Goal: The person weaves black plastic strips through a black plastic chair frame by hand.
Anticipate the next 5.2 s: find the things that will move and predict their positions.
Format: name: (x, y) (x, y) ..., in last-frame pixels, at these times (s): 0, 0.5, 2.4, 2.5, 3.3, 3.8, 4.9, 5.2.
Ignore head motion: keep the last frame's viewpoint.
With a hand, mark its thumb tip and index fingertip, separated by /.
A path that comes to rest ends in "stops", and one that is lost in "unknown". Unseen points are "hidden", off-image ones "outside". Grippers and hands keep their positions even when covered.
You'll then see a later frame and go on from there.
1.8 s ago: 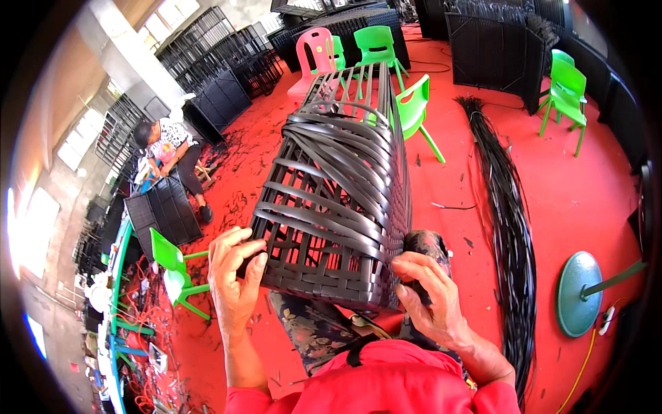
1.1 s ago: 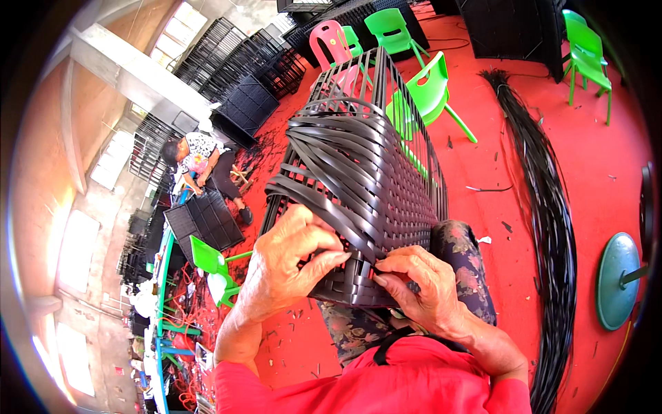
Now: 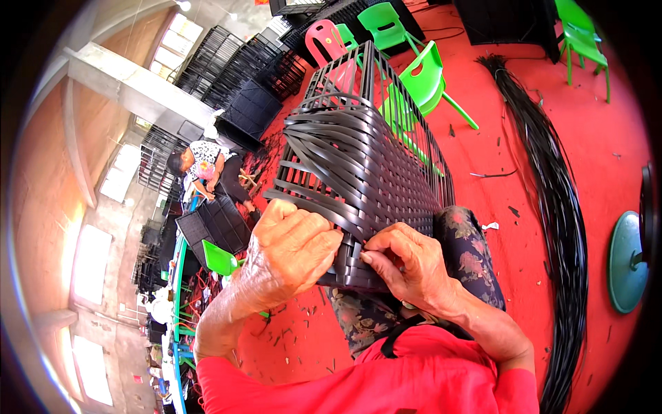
black woven chair frame: (364, 178) (357, 177) (358, 179) (360, 180) (369, 177) (352, 175) (314, 189) (316, 195)
black plastic strip: (352, 242) (351, 239) (355, 244) (356, 245) (349, 257) (358, 255) (358, 242) (358, 241)
left hand: (327, 241)/(334, 230) (326, 243)/(335, 222) (337, 246)/(333, 238) (339, 245)/(333, 239) (326, 242)/(312, 256) (347, 243)/(332, 255) (335, 239)/(332, 223) (338, 235)/(337, 224)
right hand: (368, 254)/(373, 245) (373, 253)/(375, 248) (370, 251)/(369, 251) (370, 250)/(369, 252) (386, 272)/(375, 254) (383, 282)/(374, 251) (370, 235)/(378, 228) (369, 231)/(378, 226)

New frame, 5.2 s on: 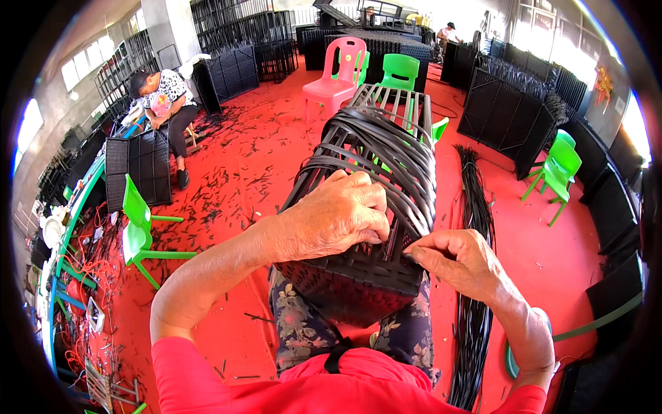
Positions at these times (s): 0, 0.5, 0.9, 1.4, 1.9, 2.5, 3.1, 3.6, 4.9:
black woven chair frame: (370, 197) (371, 194) (365, 189) (374, 190) (374, 195) (387, 216) (422, 246) (428, 246) (438, 215)
black plastic strip: (396, 255) (383, 252) (381, 242) (385, 259) (385, 261) hidden hidden hidden hidden
left hand: (375, 243)/(380, 232) (375, 249)/(345, 244) (373, 246)/(348, 245) (344, 244)/(348, 227) (340, 238)/(322, 234) (301, 257)/(306, 252) (340, 306)/(343, 288) (341, 307)/(342, 297) (324, 244)/(332, 233)
right hand: (418, 249)/(413, 247) (411, 257)/(407, 251) (376, 304)/(389, 244) (386, 302)/(401, 260) (384, 297)/(400, 255) (439, 309)/(453, 273) (548, 319)/(543, 287) (543, 324)/(544, 289) (471, 325)/(484, 291)

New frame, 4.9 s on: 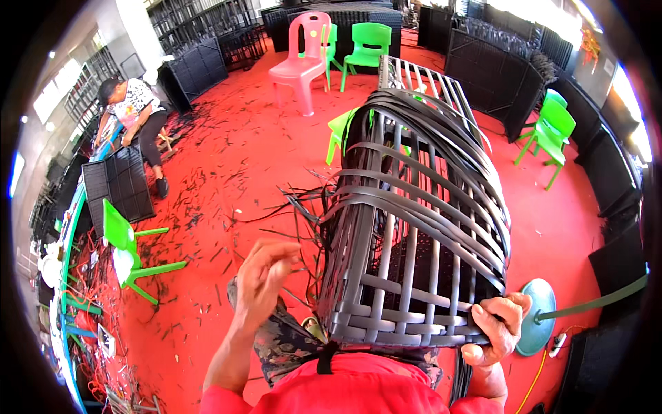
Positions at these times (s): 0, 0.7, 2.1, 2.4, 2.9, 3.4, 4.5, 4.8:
black woven chair frame: (414, 217) (416, 212) (408, 241) (409, 254) (411, 256) (416, 237) (334, 220) (350, 214)
left hand: (284, 261)/(293, 244) (364, 340)/(344, 283) (391, 353)/(383, 301) (378, 347)/(359, 295) (362, 335)/(352, 296) (336, 317)/(334, 292) (219, 259)/(225, 249) (207, 259)/(205, 240)
right hand: (457, 353)/(475, 308) (434, 353)/(465, 298) (497, 349)/(530, 299) (504, 346)/(541, 304) (510, 323)/(536, 294) (489, 320)/(514, 286) (345, 333)/(370, 304) (347, 331)/(374, 292)

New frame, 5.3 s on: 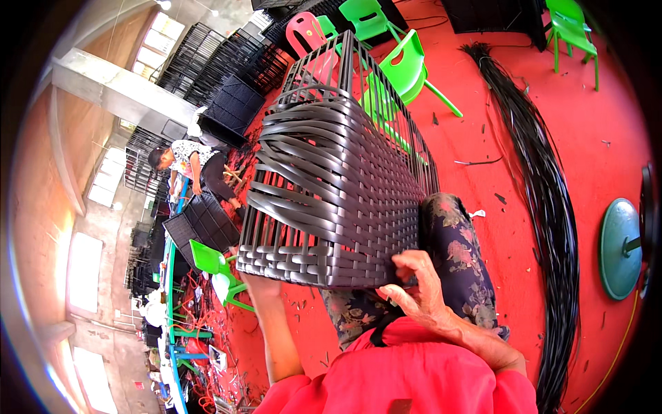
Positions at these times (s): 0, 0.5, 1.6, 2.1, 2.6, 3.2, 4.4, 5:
black woven chair frame: (336, 176) (340, 175) (334, 185) (338, 190) (364, 180) (376, 176) (338, 171) (356, 155)
right hand: (381, 290)/(395, 260) (389, 293)/(405, 274) (397, 297)/(406, 269) (425, 275)/(429, 258) (450, 254)/(449, 247) (451, 256)/(451, 247) (369, 327)/(373, 256) (383, 310)/(370, 238)

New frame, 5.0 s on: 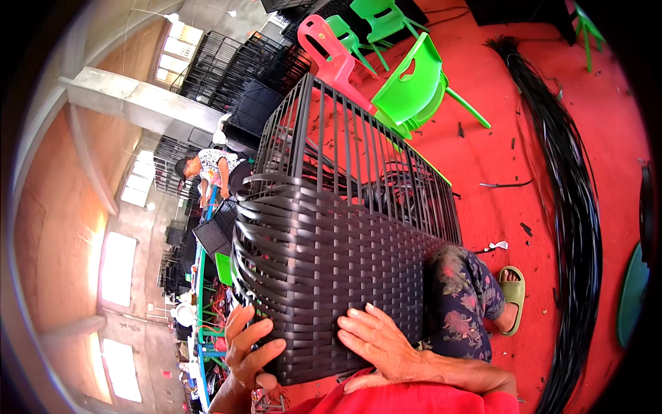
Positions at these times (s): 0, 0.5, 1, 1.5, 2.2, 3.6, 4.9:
black woven chair frame: (336, 233) (344, 240) (316, 259) (336, 258) (346, 259) (320, 254) (276, 270)
left hand: (272, 388)/(280, 341) (255, 373)/(262, 340) (221, 331)/(233, 298) (227, 310)/(224, 287) (204, 308)/(212, 284) (227, 315)/(231, 299) (268, 330)/(260, 323)
right hand: (348, 385)/(341, 327) (342, 380)/(334, 332) (363, 356)/(366, 314) (383, 327)/(383, 324) (414, 312)/(406, 322) (361, 360)/(365, 326) (327, 373)/(326, 339)

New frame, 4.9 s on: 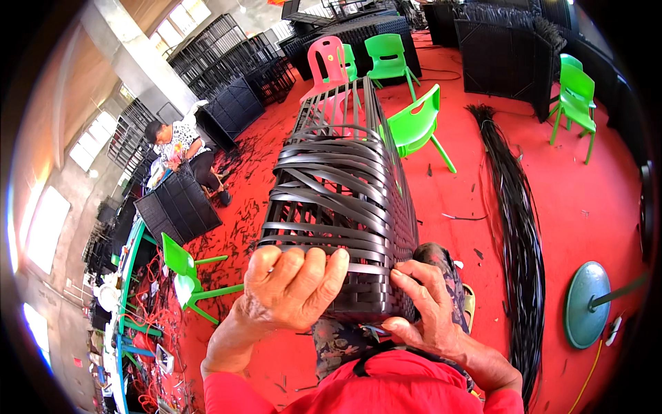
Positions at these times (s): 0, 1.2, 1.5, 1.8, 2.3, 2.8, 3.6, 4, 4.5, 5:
black plastic strip: (364, 269) (408, 232) (442, 135) (453, 235) (443, 181) (425, 189) (428, 248) (425, 271) (401, 263) (405, 261)
left hand: (325, 270)/(338, 249) (152, 191)/(152, 188) (135, 193)/(137, 184) (311, 120)/(331, 97) (315, 160)/(332, 135) (278, 175)/(294, 150) (369, 226)/(397, 201) (352, 281)/(354, 260) (353, 262)/(374, 241) (363, 265)/(379, 246)
right hand: (381, 322)/(396, 271) (502, 118)/(476, 128) (477, 158)/(461, 154) (485, 158)/(498, 104) (511, 197)/(506, 176) (530, 204)/(526, 192) (450, 273)/(441, 249) (448, 256)/(444, 230) (426, 265)/(427, 255) (426, 262)/(426, 251)

